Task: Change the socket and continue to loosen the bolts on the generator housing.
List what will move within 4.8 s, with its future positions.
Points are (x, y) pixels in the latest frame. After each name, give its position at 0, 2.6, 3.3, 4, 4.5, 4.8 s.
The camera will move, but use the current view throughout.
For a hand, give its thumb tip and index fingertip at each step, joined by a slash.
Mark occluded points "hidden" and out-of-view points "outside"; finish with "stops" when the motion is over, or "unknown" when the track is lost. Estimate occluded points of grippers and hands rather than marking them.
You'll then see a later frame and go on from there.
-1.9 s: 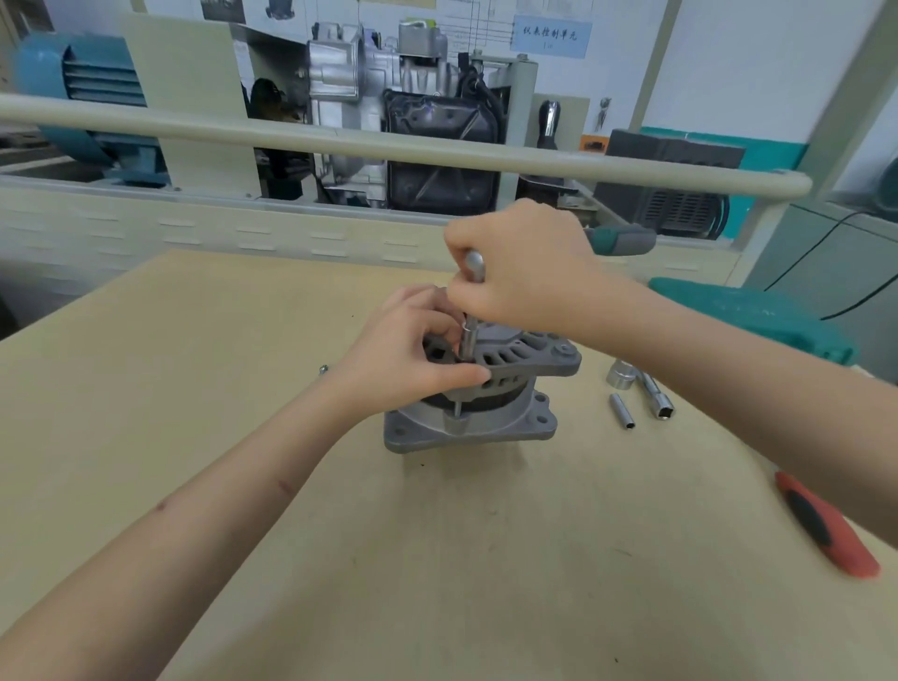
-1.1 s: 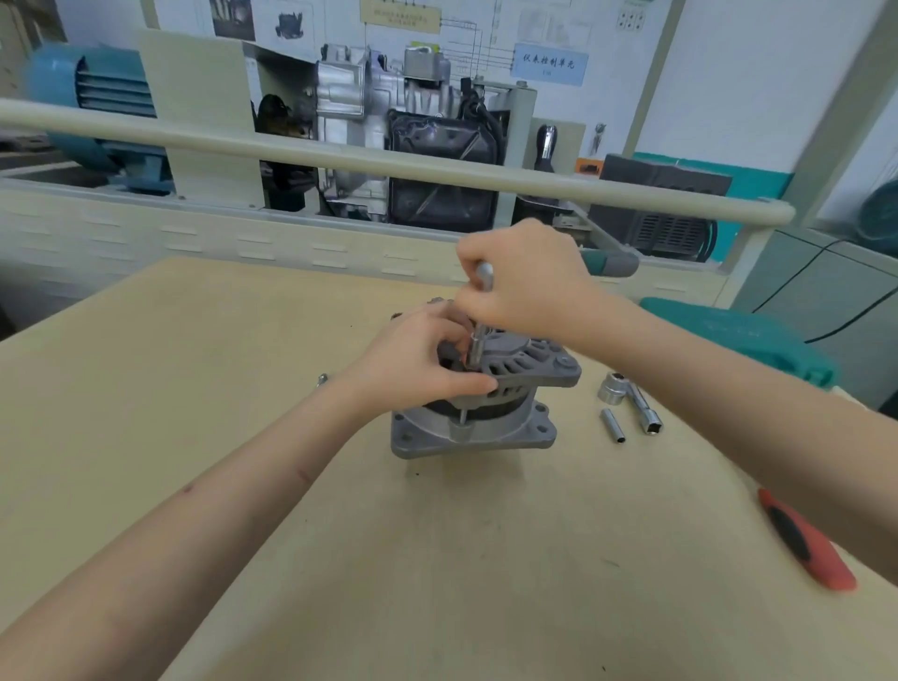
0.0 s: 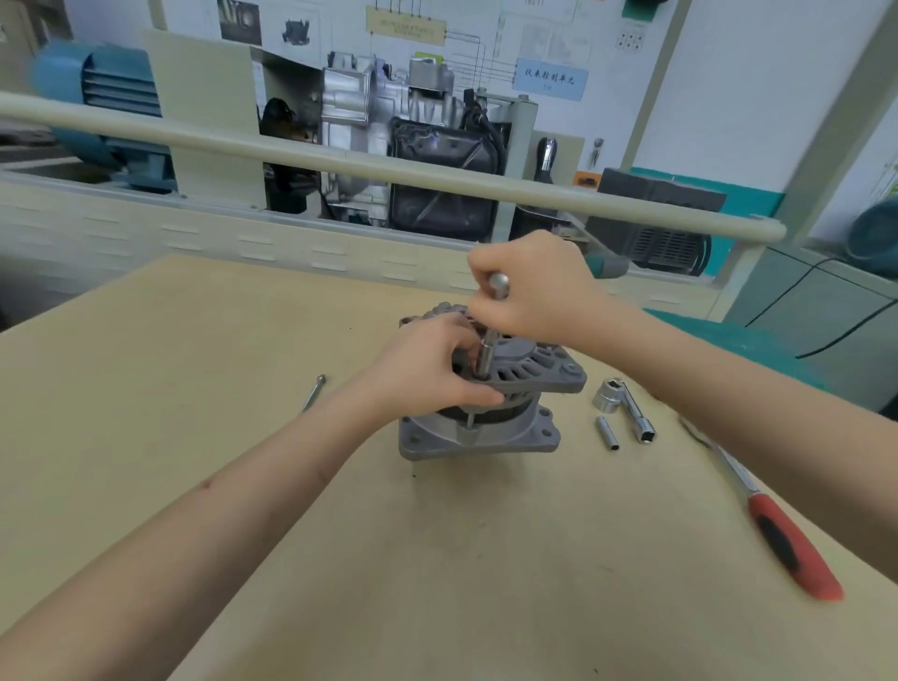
green-handled ratchet wrench: (578, 265) (637, 308) (596, 268) (605, 268) (594, 258) (594, 255)
gray metal generator: (484, 389) (484, 389) (484, 389) (503, 387) (508, 387) (516, 382)
short chrome socket: (483, 365) (493, 366) (495, 368) (491, 355) (498, 357) (507, 350)
left hand: (505, 393)/(464, 377) (508, 382)/(485, 370) (514, 384)/(486, 377) (514, 387)/(480, 370) (522, 390)/(475, 374) (532, 388)/(483, 372)
right hand: (473, 290)/(495, 290) (488, 354)/(509, 338) (485, 288)/(511, 293) (485, 275)/(507, 287) (488, 275)/(511, 282) (496, 272)/(521, 281)

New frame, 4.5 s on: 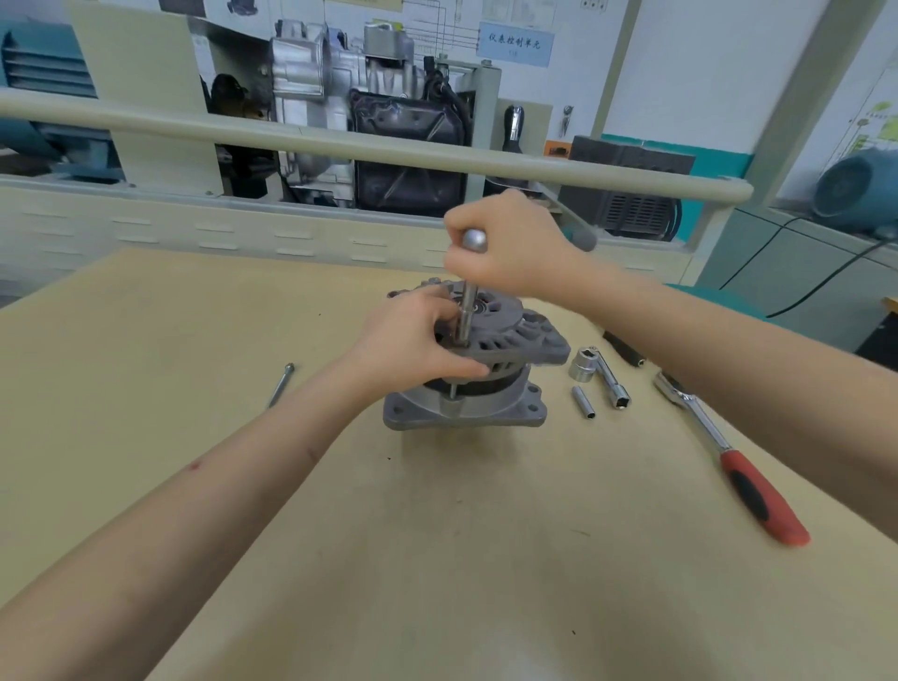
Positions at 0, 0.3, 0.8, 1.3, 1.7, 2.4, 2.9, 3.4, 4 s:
green-handled ratchet wrench: (554, 222) (554, 219) (581, 229) (582, 235) (601, 257) (588, 234) (595, 237) (593, 229) (581, 359)
gray metal generator: (470, 361) (479, 355) (485, 362) (487, 361) (485, 359) (490, 354) (496, 356) (497, 355) (489, 358)
short chrome socket: (463, 331) (472, 324) (477, 332) (480, 330) (482, 329) (486, 320) (491, 325) (495, 312) (470, 279)
left hand: (491, 363)/(442, 351) (502, 361)/(450, 348) (505, 367)/(450, 351) (510, 362)/(458, 348) (510, 364)/(458, 346) (513, 356)/(470, 344) (518, 358)/(470, 343) (509, 324)/(468, 343) (495, 285)/(487, 278)
right hand: (448, 247)/(470, 252) (456, 243)/(481, 251) (459, 248)/(475, 255) (472, 243)/(493, 253) (478, 242)/(488, 255) (471, 220)/(481, 232) (477, 224)/(491, 237) (457, 233)/(488, 244) (525, 285)/(520, 308)

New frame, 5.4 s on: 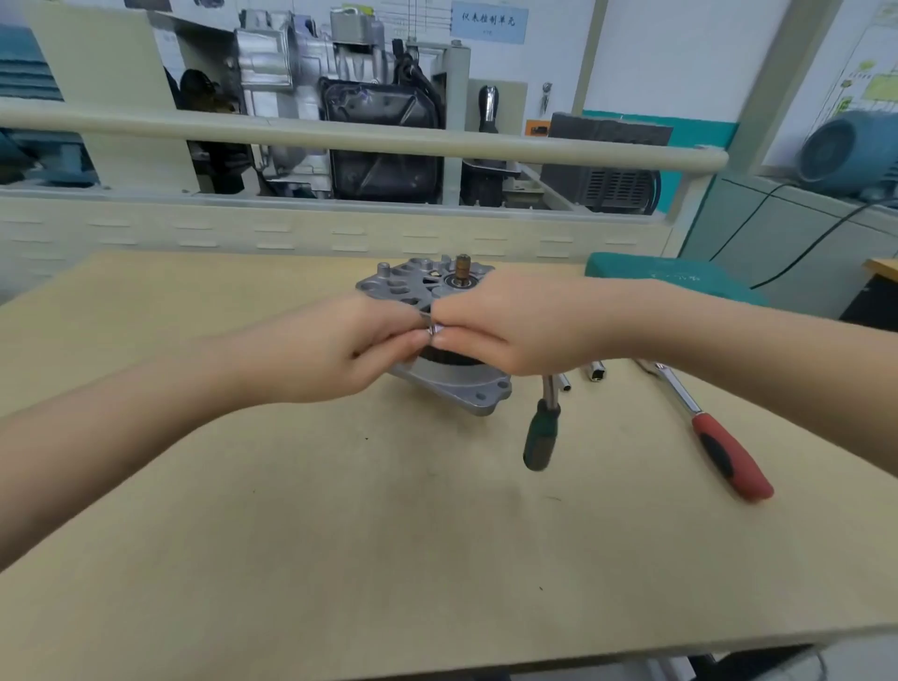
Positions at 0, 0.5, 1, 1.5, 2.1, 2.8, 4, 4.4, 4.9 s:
green-handled ratchet wrench: (550, 395) (551, 509) (424, 366) (314, 413) (361, 334) (322, 419) (306, 464) (371, 487) (365, 482)
short chrome socket: (431, 331) (432, 368) (440, 284) (415, 314) (434, 312) (422, 342) (457, 284) (416, 333) (428, 339)
left hand: (424, 334)/(408, 363) (430, 363)/(381, 380) (503, 387)/(453, 281) (354, 331)/(398, 314) (402, 326)/(417, 318) (427, 332)/(390, 342) (365, 296)/(335, 339) (404, 262)/(428, 347) (415, 285)/(445, 349)
right hand: (420, 336)/(453, 348) (427, 370)/(470, 397) (425, 276)/(416, 288) (423, 289)/(413, 294) (449, 315)/(456, 325) (424, 347)/(459, 368) (491, 304)/(514, 324) (431, 330)/(452, 341) (441, 327)/(476, 342)

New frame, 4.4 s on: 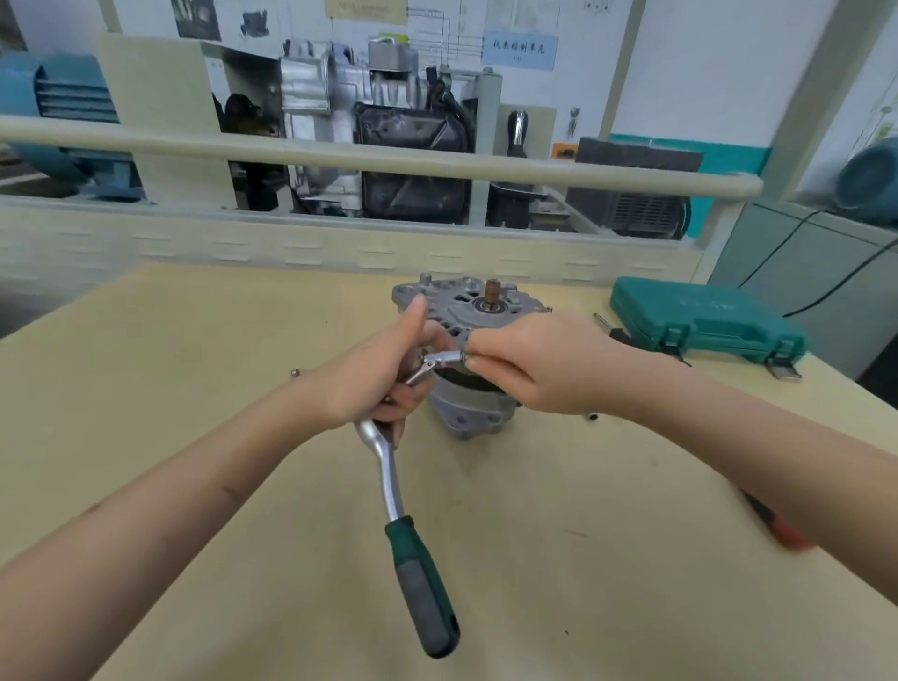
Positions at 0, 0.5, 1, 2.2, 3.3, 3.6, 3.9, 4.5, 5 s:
green-handled ratchet wrench: (397, 517) (392, 511) (388, 517) (367, 517) (370, 472) (365, 461) (362, 461) (355, 470) (357, 470)
short chrome socket: (446, 359) (458, 366) (462, 379) (456, 367) (463, 354) (458, 351) (457, 354) (449, 366) (449, 371)
left hand: (439, 291)/(458, 375) (451, 315)/(475, 377) (464, 333)/(463, 382) (461, 372)/(439, 401) (467, 357)/(442, 365) (454, 355)/(433, 358) (453, 360)/(432, 361) (460, 372)/(453, 355) (462, 372)/(429, 373)
right hand: (461, 357)/(482, 368) (472, 355)/(508, 372) (467, 364)/(488, 398) (473, 362)/(495, 373) (475, 354)/(486, 365) (462, 353)/(488, 364) (470, 360)/(490, 371) (459, 368)/(474, 388) (456, 364)/(468, 386)

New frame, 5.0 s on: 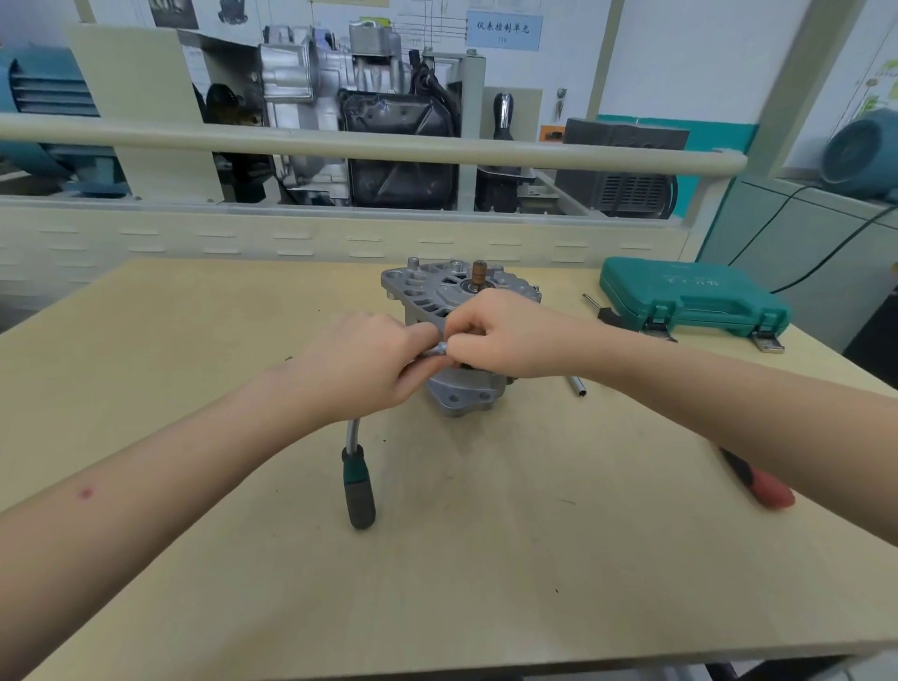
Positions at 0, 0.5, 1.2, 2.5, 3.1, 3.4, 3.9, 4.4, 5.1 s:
green-handled ratchet wrench: (352, 447) (363, 414) (367, 410) (401, 334) hidden hidden hidden hidden (433, 425)
short chrome socket: (438, 350) (446, 334) (448, 340) (455, 362) (454, 396) (456, 401) (459, 414) (453, 415) (465, 417)
left hand: (450, 350)/(418, 352) (453, 345)/(431, 340) (452, 352)/(438, 354) (454, 360)/(436, 357) (465, 392)/(446, 385) (466, 396)/(453, 388) (472, 411)/(469, 401) (467, 409)/(456, 400) (474, 420)/(448, 415)
right hand: (444, 343)/(457, 364) (459, 323)/(470, 360) (459, 330)/(479, 353) (457, 362)/(477, 381) (460, 392)/(484, 412) (461, 395)/(493, 410) (467, 404)/(475, 434) (461, 407)/(483, 427) (490, 412)/(498, 431)

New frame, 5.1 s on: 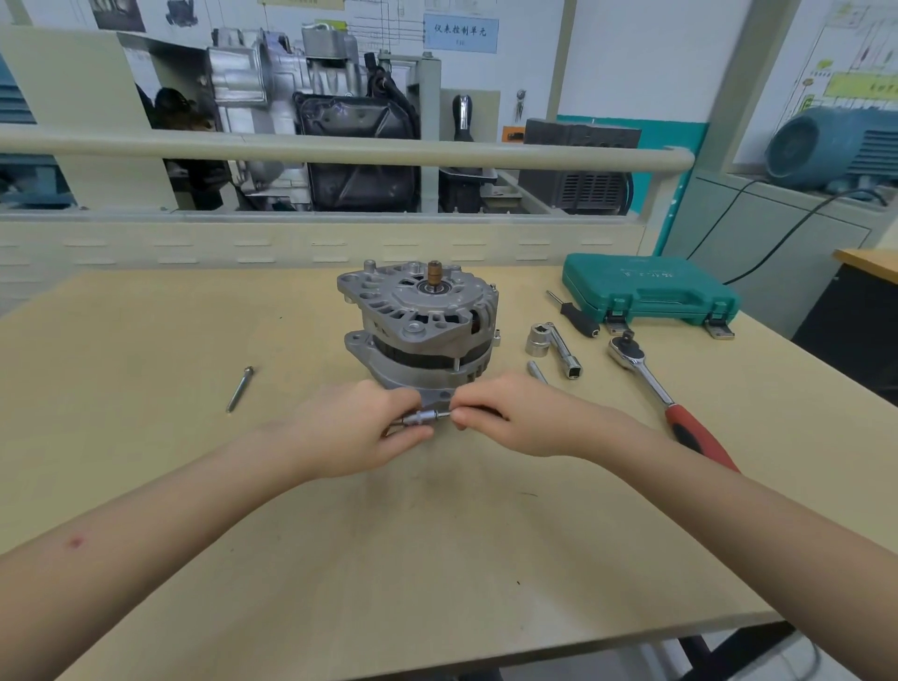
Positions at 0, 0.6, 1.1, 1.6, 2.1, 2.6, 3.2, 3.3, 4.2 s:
green-handled ratchet wrench: (391, 427) (398, 416) (408, 419) (344, 381) (365, 382) (391, 400) (403, 410) (404, 410) (408, 403)
short chrome socket: (424, 417) (435, 410) (442, 414) (601, 279) (607, 305) (609, 349) hidden hidden hidden
slim deep chrome socket: (536, 372) (536, 372) (536, 372) (536, 372) (536, 372) (536, 372) (536, 372) (536, 372) (529, 340)
left hand: (433, 419)/(406, 416) (434, 419)/(413, 421) (442, 413)/(417, 424) (378, 377)/(331, 394) (398, 378)/(350, 391) (421, 398)/(376, 410) (431, 404)/(391, 419) (431, 405)/(391, 419) (436, 395)/(395, 412)
right hand: (448, 410)/(457, 429) (465, 404)/(475, 423) (466, 413)/(477, 431) (617, 299)/(610, 313) (622, 321)/(616, 334) (617, 370)/(610, 372) (575, 356)/(579, 357) (547, 360)/(550, 353) (533, 344)/(520, 343)

